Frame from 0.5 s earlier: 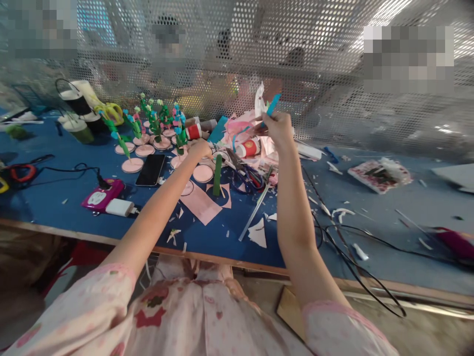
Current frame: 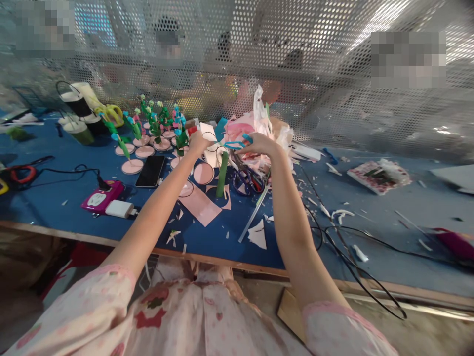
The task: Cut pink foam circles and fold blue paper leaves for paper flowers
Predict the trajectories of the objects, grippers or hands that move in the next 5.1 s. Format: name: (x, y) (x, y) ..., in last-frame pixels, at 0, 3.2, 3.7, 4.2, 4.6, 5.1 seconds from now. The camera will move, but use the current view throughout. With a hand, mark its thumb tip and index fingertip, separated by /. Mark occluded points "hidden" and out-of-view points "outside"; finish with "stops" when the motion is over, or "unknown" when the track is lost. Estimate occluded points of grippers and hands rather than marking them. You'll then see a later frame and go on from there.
white paper with drawn circles: (210, 141) (243, 141) (247, 143) (246, 144) (241, 146) (241, 146)
folded blue paper piece: hidden hidden hidden (210, 125) (228, 122) (227, 120)
right hand: (234, 156)/(246, 149) (248, 149)/(257, 148) (244, 148)/(254, 152) (244, 135)/(251, 139) (236, 120)/(236, 128) (237, 118)/(238, 126)

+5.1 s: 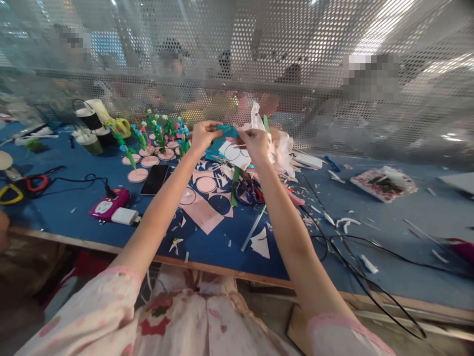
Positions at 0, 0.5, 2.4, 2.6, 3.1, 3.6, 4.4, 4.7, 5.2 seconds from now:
folded blue paper piece: (228, 132) (229, 140) (233, 131) (235, 127) (235, 139) (221, 154) (219, 146) (225, 147) (229, 150)
blue-handled scissors: (247, 190) (247, 190) (247, 190) (247, 190) (246, 190) (255, 185) (246, 182) stops
left hand: (225, 131)/(222, 125) (233, 145)/(231, 135) (235, 132)/(234, 118) (236, 127)/(235, 116) (242, 147)/(241, 132) (229, 159)/(224, 147) (226, 155)/(226, 133) (231, 162)/(236, 134) (230, 161)/(237, 137)
right hand: (237, 130)/(238, 137) (230, 139)/(232, 148) (232, 141)/(230, 146) (234, 139)/(235, 146) (246, 196)/(250, 185) (246, 182)/(252, 183) (243, 181)/(238, 191) (239, 185)/(238, 194) (240, 184)/(236, 193)

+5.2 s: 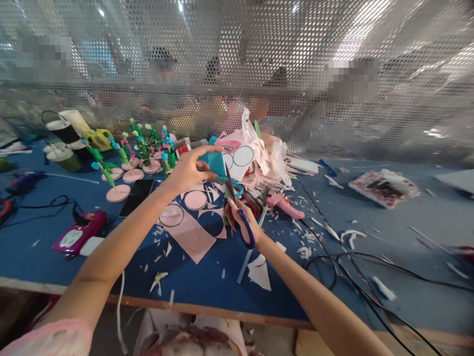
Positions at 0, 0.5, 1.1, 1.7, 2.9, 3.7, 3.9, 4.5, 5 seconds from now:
folded blue paper piece: (216, 164) (218, 166) (221, 167) (221, 168) (221, 167) (217, 165) (215, 168) (207, 174) (208, 174)
left hand: (218, 177)/(224, 150) (223, 177)/(226, 150) (220, 179)/(228, 151) (221, 180)/(229, 152) (221, 180)/(229, 151) (220, 171)/(223, 155) (220, 174)/(220, 160) (213, 178)/(213, 168) (214, 178)/(212, 167)
right hand: (230, 204)/(227, 212) (229, 204)/(229, 214) (230, 205)/(231, 215) (229, 205)/(231, 216) (229, 205)/(231, 217) (229, 205)/(230, 216) (227, 205)/(231, 216) (223, 211)/(230, 219) (222, 210)/(230, 220)

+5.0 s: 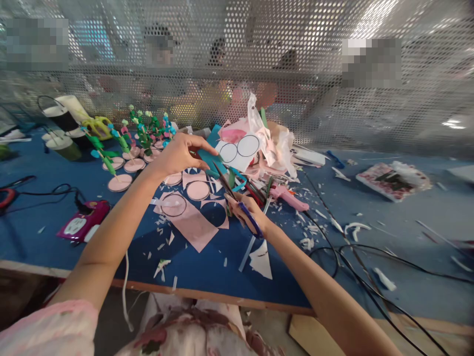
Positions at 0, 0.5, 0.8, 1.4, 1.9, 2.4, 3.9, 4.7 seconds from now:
left hand: (218, 168)/(216, 156) (218, 168)/(216, 156) (218, 169)/(216, 157) (220, 170)/(218, 156) (220, 170)/(217, 156) (219, 170)/(217, 157) (217, 171)/(218, 156) (220, 178)/(225, 162)

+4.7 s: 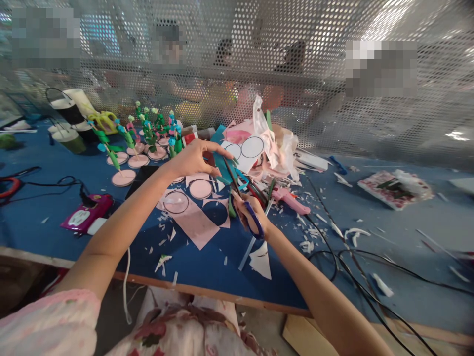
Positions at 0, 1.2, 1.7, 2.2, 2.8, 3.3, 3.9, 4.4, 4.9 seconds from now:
folded blue paper piece: (223, 168) (222, 169) (222, 170) (225, 175) (226, 175) (226, 174) (221, 154) (213, 153) (218, 149)
blue-handled scissors: (241, 197) (240, 199) (240, 199) (241, 199) (241, 199) (242, 202) (238, 201) (239, 192) (242, 214)
left hand: (225, 177)/(230, 161) (224, 172)/(224, 159) (221, 174)/(226, 159) (225, 180)/(229, 167) (224, 181)/(228, 168) (225, 181)/(229, 166) (219, 165)/(223, 146) (215, 157)/(215, 134) (218, 151)/(216, 141)
right hand: (232, 195)/(238, 208) (228, 201)/(238, 210) (227, 200)/(238, 210) (232, 198)/(235, 209) (229, 201)/(238, 210) (228, 199)/(238, 210) (228, 199)/(238, 207) (242, 197)/(252, 197) unknown

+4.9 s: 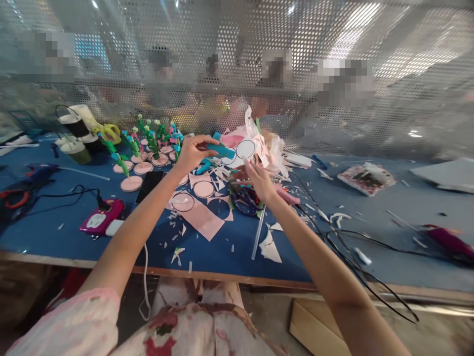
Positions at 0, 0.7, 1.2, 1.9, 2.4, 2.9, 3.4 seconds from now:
folded blue paper piece: (221, 151) (225, 155) (210, 151) (209, 136) (215, 136) (221, 144) (229, 153)
left hand: (221, 153)/(218, 145) (222, 156)/(221, 151) (217, 141)/(210, 136) (213, 136)/(204, 138) (221, 139)/(213, 142) (232, 155)/(222, 153) (234, 163)/(225, 158)

